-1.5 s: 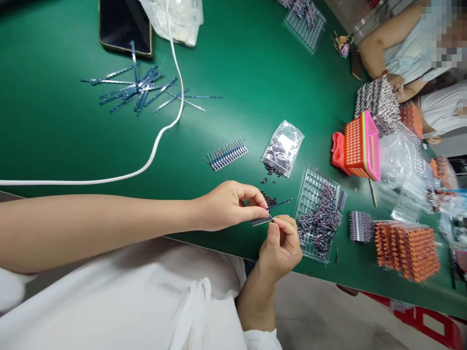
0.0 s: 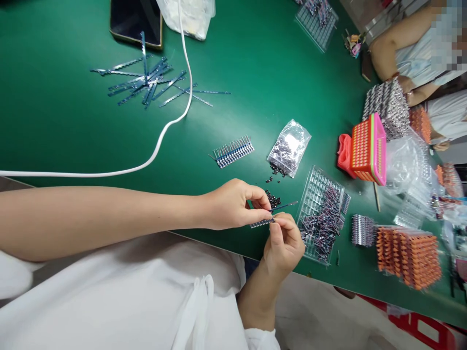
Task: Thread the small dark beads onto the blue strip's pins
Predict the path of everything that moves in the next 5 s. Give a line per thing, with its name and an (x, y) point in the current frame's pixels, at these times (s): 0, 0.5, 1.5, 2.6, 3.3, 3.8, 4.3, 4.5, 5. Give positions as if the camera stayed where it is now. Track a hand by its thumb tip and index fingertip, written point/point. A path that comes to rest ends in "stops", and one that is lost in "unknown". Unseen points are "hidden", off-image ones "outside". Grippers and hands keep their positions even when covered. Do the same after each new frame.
blue strip with metal pins: (271, 214) (270, 214) (269, 218) (265, 221) (266, 216) (266, 217) (269, 209) (269, 201) (269, 202)
left hand: (271, 217)/(266, 218) (272, 218)/(265, 219) (269, 221)/(263, 224) (264, 222)/(258, 229) (266, 218)/(259, 221) (267, 217)/(263, 221) (270, 214)/(263, 215) (271, 204)/(264, 204) (270, 203)/(263, 204)
right hand: (273, 222)/(273, 224) (274, 224)/(273, 225) (270, 226)/(269, 225) (264, 228)/(265, 226) (266, 222)/(265, 220) (272, 223)/(268, 222) (301, 233)/(301, 229) (326, 225)/(326, 222) (285, 223)/(282, 218)

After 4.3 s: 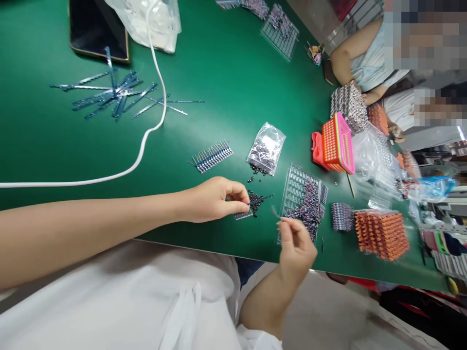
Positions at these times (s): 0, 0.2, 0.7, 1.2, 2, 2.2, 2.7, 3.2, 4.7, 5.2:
blue strip with metal pins: (250, 206) (249, 199) (249, 199) (248, 199) (255, 216) stops
left hand: (250, 210)/(245, 212) (250, 200)/(245, 202) (250, 200)/(244, 202) (249, 201)/(244, 203) (253, 218)/(252, 219) (253, 218)/(251, 220) (253, 219)/(251, 221) (252, 219)/(252, 220) stops
right hand: (283, 225)/(283, 222) (306, 215)/(306, 212) (268, 218)/(265, 214) (260, 215)/(255, 209) (260, 218)/(259, 218) (261, 217)/(261, 218) (261, 217)/(264, 218) (260, 218)/(263, 218) (258, 217)/(261, 216) (256, 216)/(259, 216)

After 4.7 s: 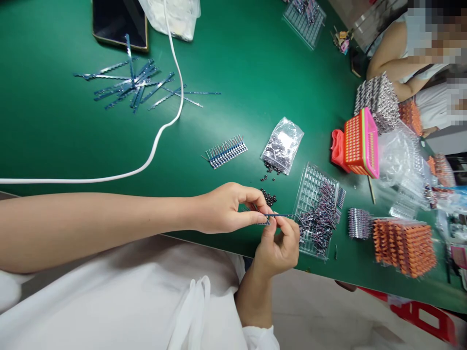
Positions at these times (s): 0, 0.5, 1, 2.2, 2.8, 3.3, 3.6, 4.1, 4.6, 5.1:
left hand: (268, 220)/(266, 221) (266, 219)/(267, 220) (268, 219)/(267, 217) (265, 214)/(263, 215) (264, 216)/(259, 217) (262, 217)/(257, 219) (262, 217)/(256, 220) (264, 218)/(256, 222) (261, 220)/(253, 225) (260, 222)/(252, 227)
right hand: (271, 219)/(274, 218) (270, 218)/(273, 218) (271, 220)/(272, 218) (269, 222)/(267, 221) (268, 220)/(266, 221) (266, 221)/(266, 221) (265, 221)/(264, 221) (265, 224)/(262, 222) (260, 225)/(259, 224) (258, 227)/(258, 224)

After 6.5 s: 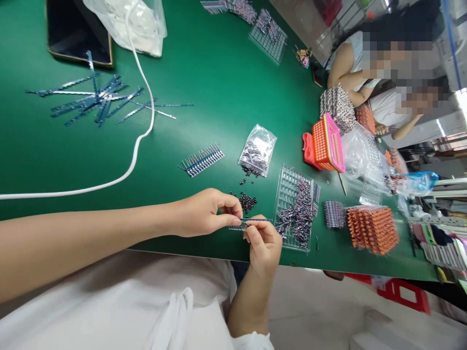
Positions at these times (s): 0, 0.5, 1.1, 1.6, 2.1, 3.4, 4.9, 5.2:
blue strip with metal pins: (243, 222) (241, 202) (240, 200) (240, 201) (240, 202) (241, 201) (244, 206) (248, 216)
left hand: (241, 220)/(236, 224) (243, 204)/(238, 207) (241, 201)/(237, 203) (241, 202)/(237, 205) (241, 203)/(237, 205) (240, 204)/(237, 205) (243, 210)/(242, 211) (246, 220)/(244, 218)
right hand: (252, 227)/(248, 226) (295, 211)/(293, 206) (248, 222)/(245, 216) (259, 220)/(249, 210) (263, 223)/(255, 212) (262, 227)/(253, 218) (254, 217)/(253, 219) (255, 217)/(254, 219)

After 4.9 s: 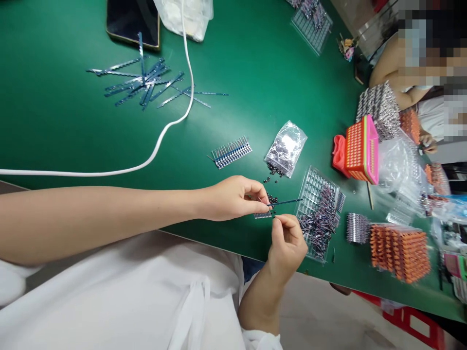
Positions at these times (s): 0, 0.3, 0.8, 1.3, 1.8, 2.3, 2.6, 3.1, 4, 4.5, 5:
blue strip with metal pins: (271, 207) (273, 218) (273, 218) (272, 219) (271, 219) (274, 212) (273, 213) (272, 213) (269, 216) stops
left hand: (269, 211)/(267, 211) (273, 223)/(270, 220) (273, 222)/(271, 220) (272, 223)/(271, 222) (273, 223)/(270, 221) (273, 216)/(270, 214) (272, 219)/(270, 215) (271, 220)/(269, 216) (267, 219)/(263, 219) stops

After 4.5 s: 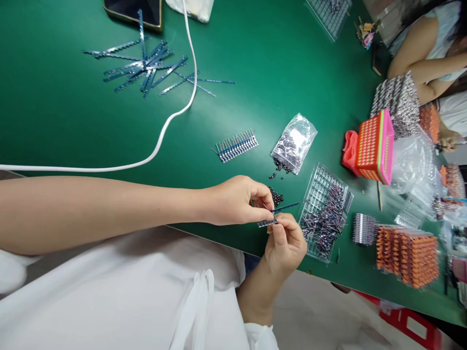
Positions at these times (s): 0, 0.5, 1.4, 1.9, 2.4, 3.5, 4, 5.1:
left hand: (272, 218)/(270, 217) (274, 218)/(268, 220) (272, 217)/(267, 221) (273, 218)/(267, 220) (272, 218)/(266, 221) (271, 219)/(264, 223) stops
right hand: (276, 223)/(276, 224) (274, 223)/(273, 224) (274, 223)/(273, 224) (274, 222)/(272, 223) (275, 223)/(272, 224) (271, 224)/(272, 223) (266, 224)/(268, 222) (266, 222)/(267, 220)

